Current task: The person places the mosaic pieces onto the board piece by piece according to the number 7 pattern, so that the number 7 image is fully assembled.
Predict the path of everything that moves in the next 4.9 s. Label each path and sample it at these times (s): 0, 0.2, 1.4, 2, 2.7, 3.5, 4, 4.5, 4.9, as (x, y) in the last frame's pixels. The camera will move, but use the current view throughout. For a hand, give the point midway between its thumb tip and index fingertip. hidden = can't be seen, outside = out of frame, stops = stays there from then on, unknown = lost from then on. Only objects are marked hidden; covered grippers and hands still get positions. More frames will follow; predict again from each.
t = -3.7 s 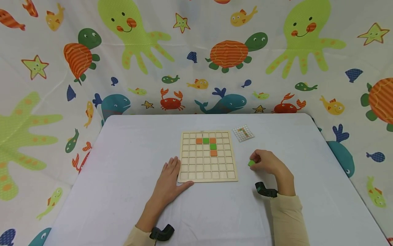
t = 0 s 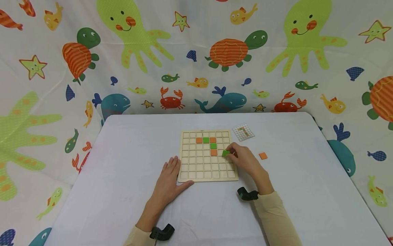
green square mosaic tile: (225, 154) (224, 154) (216, 158) stops
right hand: (223, 154) (221, 155) (212, 159) (211, 160) (211, 161) (212, 160) (215, 159) (221, 156) (226, 153)

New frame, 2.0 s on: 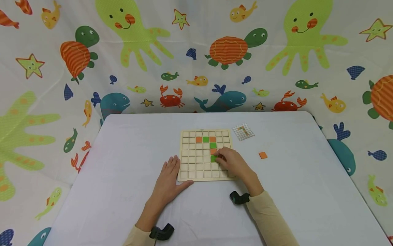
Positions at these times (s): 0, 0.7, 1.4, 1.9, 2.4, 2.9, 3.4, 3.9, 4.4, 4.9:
right hand: (211, 159) (211, 160) (211, 160) (215, 158) (220, 155) (226, 153) (231, 151) (236, 150) (243, 149) (246, 149)

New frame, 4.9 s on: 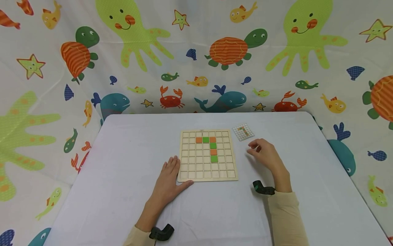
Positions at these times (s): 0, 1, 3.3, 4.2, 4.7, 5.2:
orange square mosaic tile: hidden hidden (261, 155) (256, 153) (252, 153) (250, 152)
right hand: (246, 149) (254, 151) (259, 155) (256, 153) (252, 153) (248, 152)

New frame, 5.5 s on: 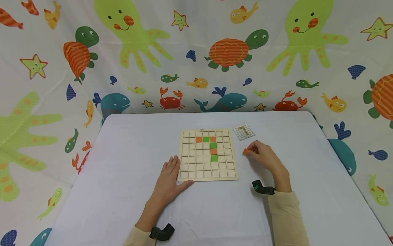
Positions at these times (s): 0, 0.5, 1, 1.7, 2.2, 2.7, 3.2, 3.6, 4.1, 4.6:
orange square mosaic tile: (246, 152) (243, 153) (239, 153) (236, 154) (232, 156) (226, 157) (222, 158) (221, 158) (220, 159) (216, 162)
right hand: (245, 152) (241, 153) (238, 153) (234, 154) (229, 155) (223, 158) (218, 159) (218, 159) (217, 160) (213, 162)

